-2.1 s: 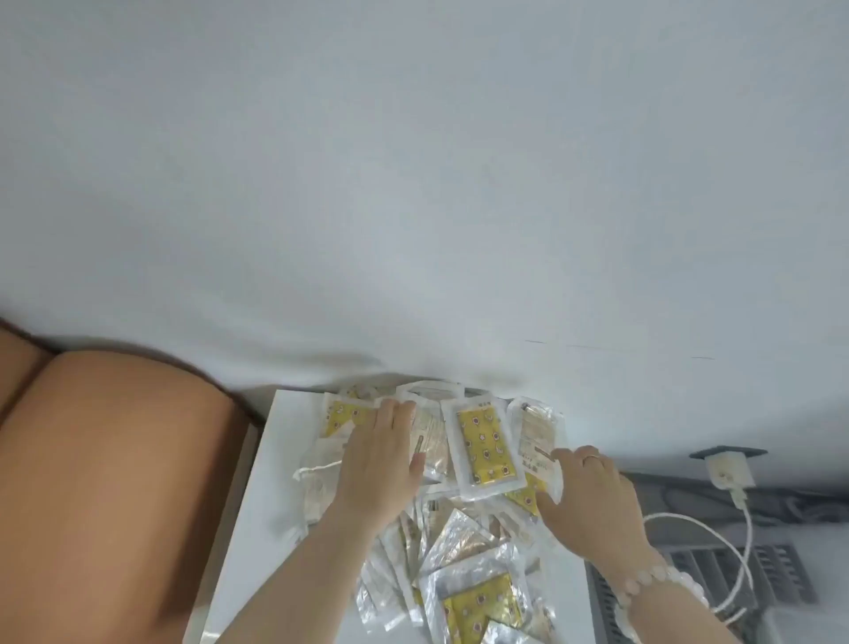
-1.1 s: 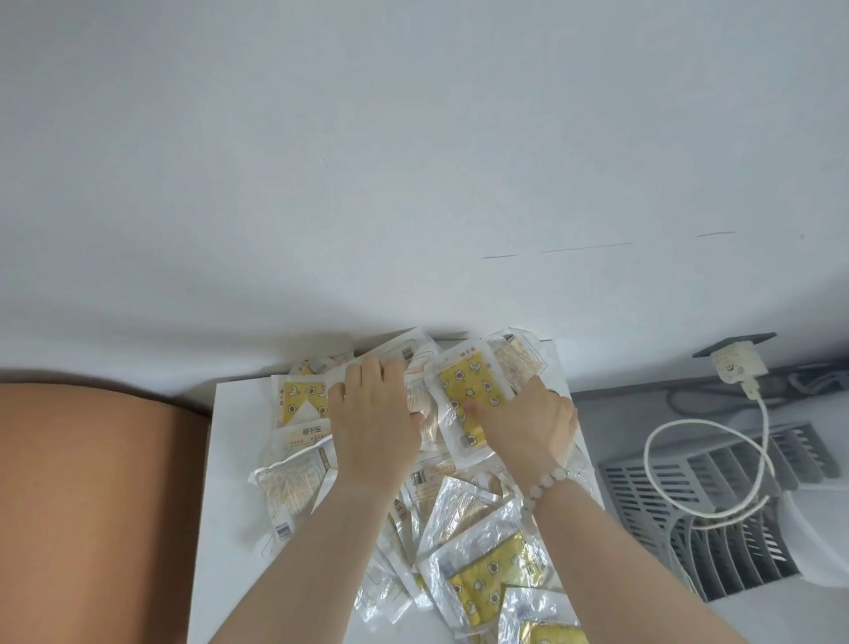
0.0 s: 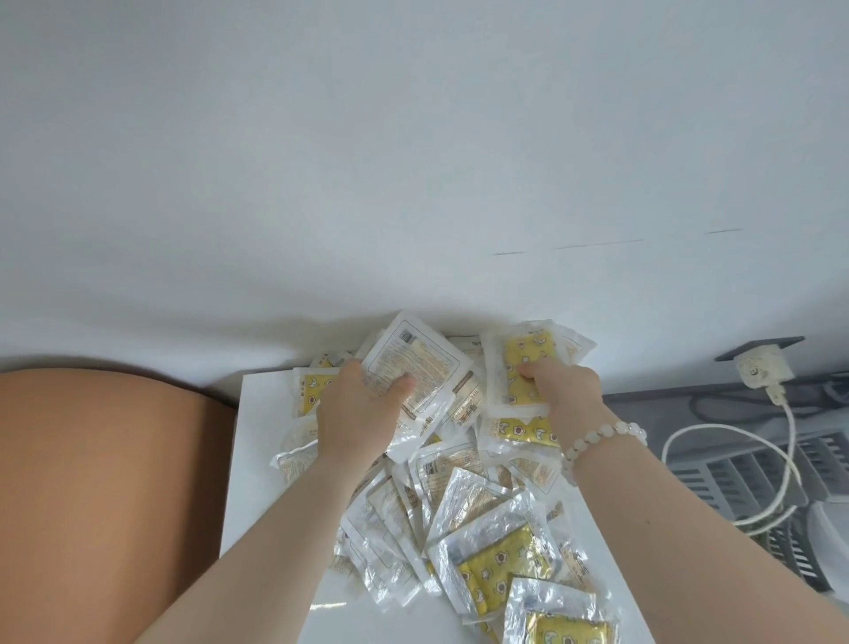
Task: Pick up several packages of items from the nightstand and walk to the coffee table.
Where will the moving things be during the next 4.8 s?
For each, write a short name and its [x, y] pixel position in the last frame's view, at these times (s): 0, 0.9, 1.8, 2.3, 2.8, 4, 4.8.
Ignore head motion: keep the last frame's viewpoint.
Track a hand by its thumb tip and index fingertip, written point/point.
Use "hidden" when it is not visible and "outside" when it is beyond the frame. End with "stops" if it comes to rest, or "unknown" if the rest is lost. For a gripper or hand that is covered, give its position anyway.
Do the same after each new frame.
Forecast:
first bunch of white printed packets: [411, 378] [540, 287] hidden hidden hidden hidden hidden
first bunch of yellow patterned packets: [528, 378] outside hidden hidden hidden hidden hidden
right hand: [522, 366]/[538, 377] outside unknown

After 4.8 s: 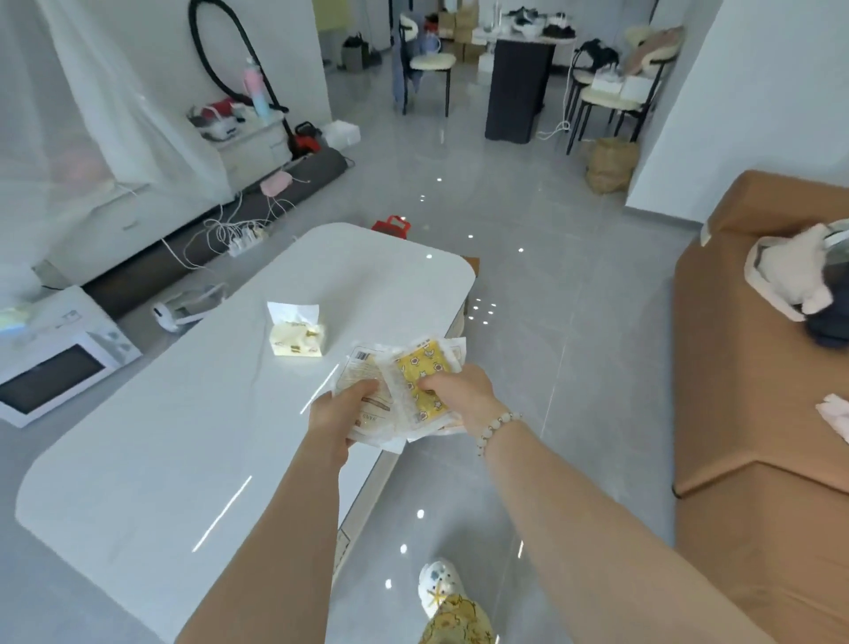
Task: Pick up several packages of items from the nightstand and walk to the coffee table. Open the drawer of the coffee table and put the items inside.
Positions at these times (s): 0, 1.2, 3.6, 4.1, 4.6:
first bunch of white printed packets: [371, 396] [343, 438] [347, 445] stops
first bunch of yellow patterned packets: [426, 380] [367, 401] [373, 405] stops
white coffee table drawer: [378, 471] hidden hidden hidden [437, 422]
left hand: [375, 385]/[370, 388] [350, 402]/[346, 405] unknown
right hand: [420, 379]/[435, 379] [361, 394]/[367, 392] unknown

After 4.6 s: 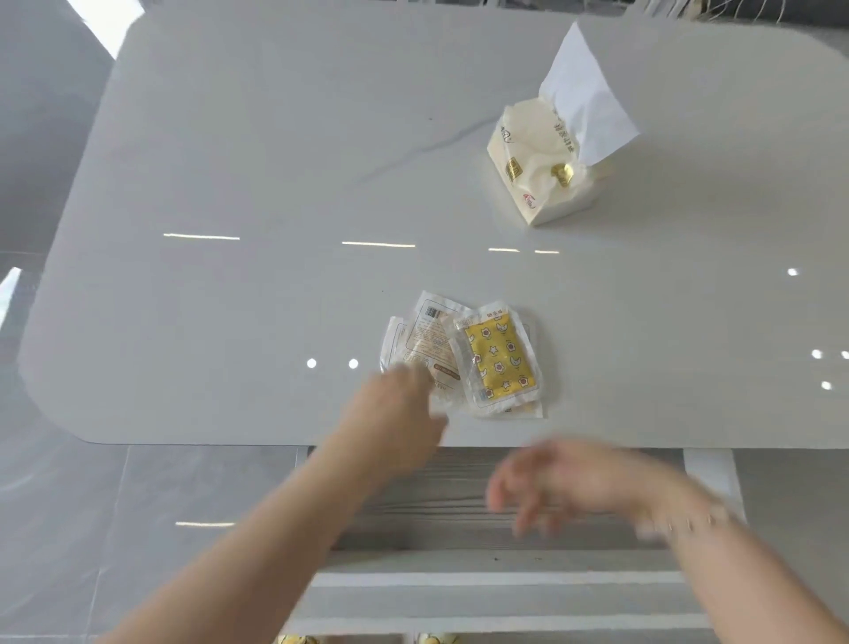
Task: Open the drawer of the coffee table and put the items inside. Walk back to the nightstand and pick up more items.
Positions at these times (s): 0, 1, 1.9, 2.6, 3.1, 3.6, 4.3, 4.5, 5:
first bunch of white printed packets: [424, 348] [433, 379] [424, 488] [417, 477] [420, 615] hidden hidden hidden hidden
first bunch of yellow patterned packets: [499, 357] [487, 382] [456, 489] [455, 485] [521, 633] hidden hidden hidden hidden

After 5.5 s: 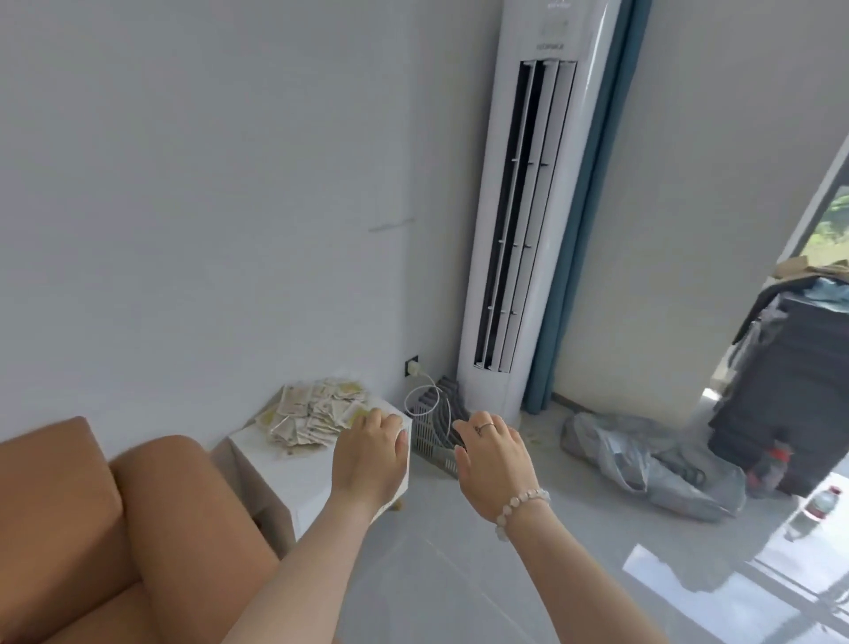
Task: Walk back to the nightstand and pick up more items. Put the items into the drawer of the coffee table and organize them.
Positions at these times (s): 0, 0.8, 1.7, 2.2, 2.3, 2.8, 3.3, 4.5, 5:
second bunch of white printed packets: hidden hidden [316, 392] [316, 392] [316, 392] [320, 394] [316, 397] [389, 262] [517, 243]
second bunch of yellow patterned packets: hidden [350, 387] [350, 387] [350, 387] [350, 387] [347, 388] [343, 383] [424, 261] [554, 257]
left hand: [399, 433]/[392, 454] [387, 345]/[382, 345] [302, 334]/[299, 339] [313, 387]/[306, 372] [308, 396]/[310, 373] [299, 390]/[317, 382] [298, 396]/[306, 390] [395, 256]/[389, 259] [522, 237]/[522, 239]
right hand: [455, 441]/[449, 418] [434, 331]/[426, 328] [363, 320]/[365, 320] [358, 372]/[356, 359] [351, 378]/[354, 365] [341, 390]/[351, 381] [342, 386]/[349, 382] [422, 254]/[430, 264] [547, 243]/[559, 261]

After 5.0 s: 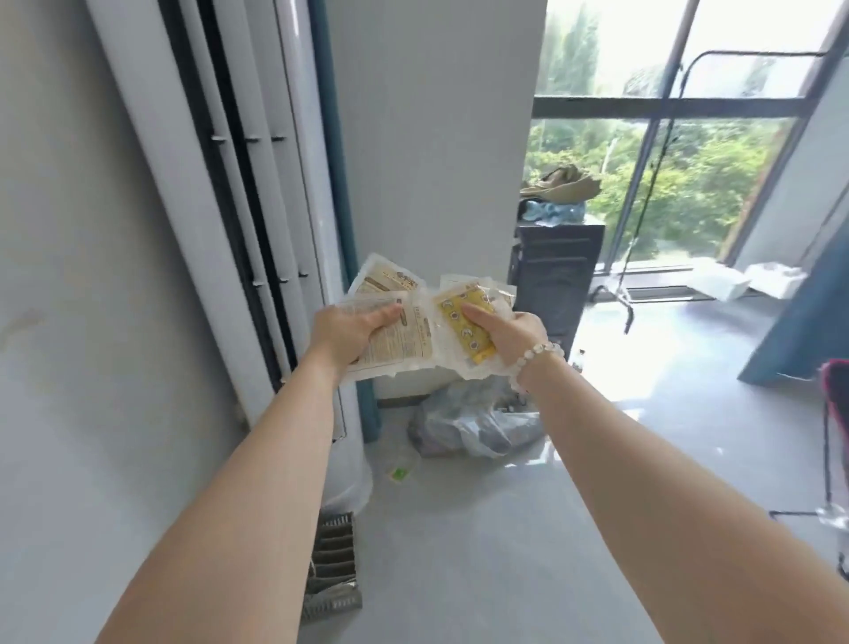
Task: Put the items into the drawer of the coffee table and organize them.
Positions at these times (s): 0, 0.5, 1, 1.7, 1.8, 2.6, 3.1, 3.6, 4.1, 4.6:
second bunch of white printed packets: [390, 323] outside hidden hidden hidden hidden hidden hidden hidden hidden
second bunch of yellow patterned packets: [472, 324] outside hidden hidden hidden hidden hidden hidden hidden hidden
left hand: [401, 310]/[395, 309] outside unknown
right hand: [455, 306]/[473, 322] outside unknown

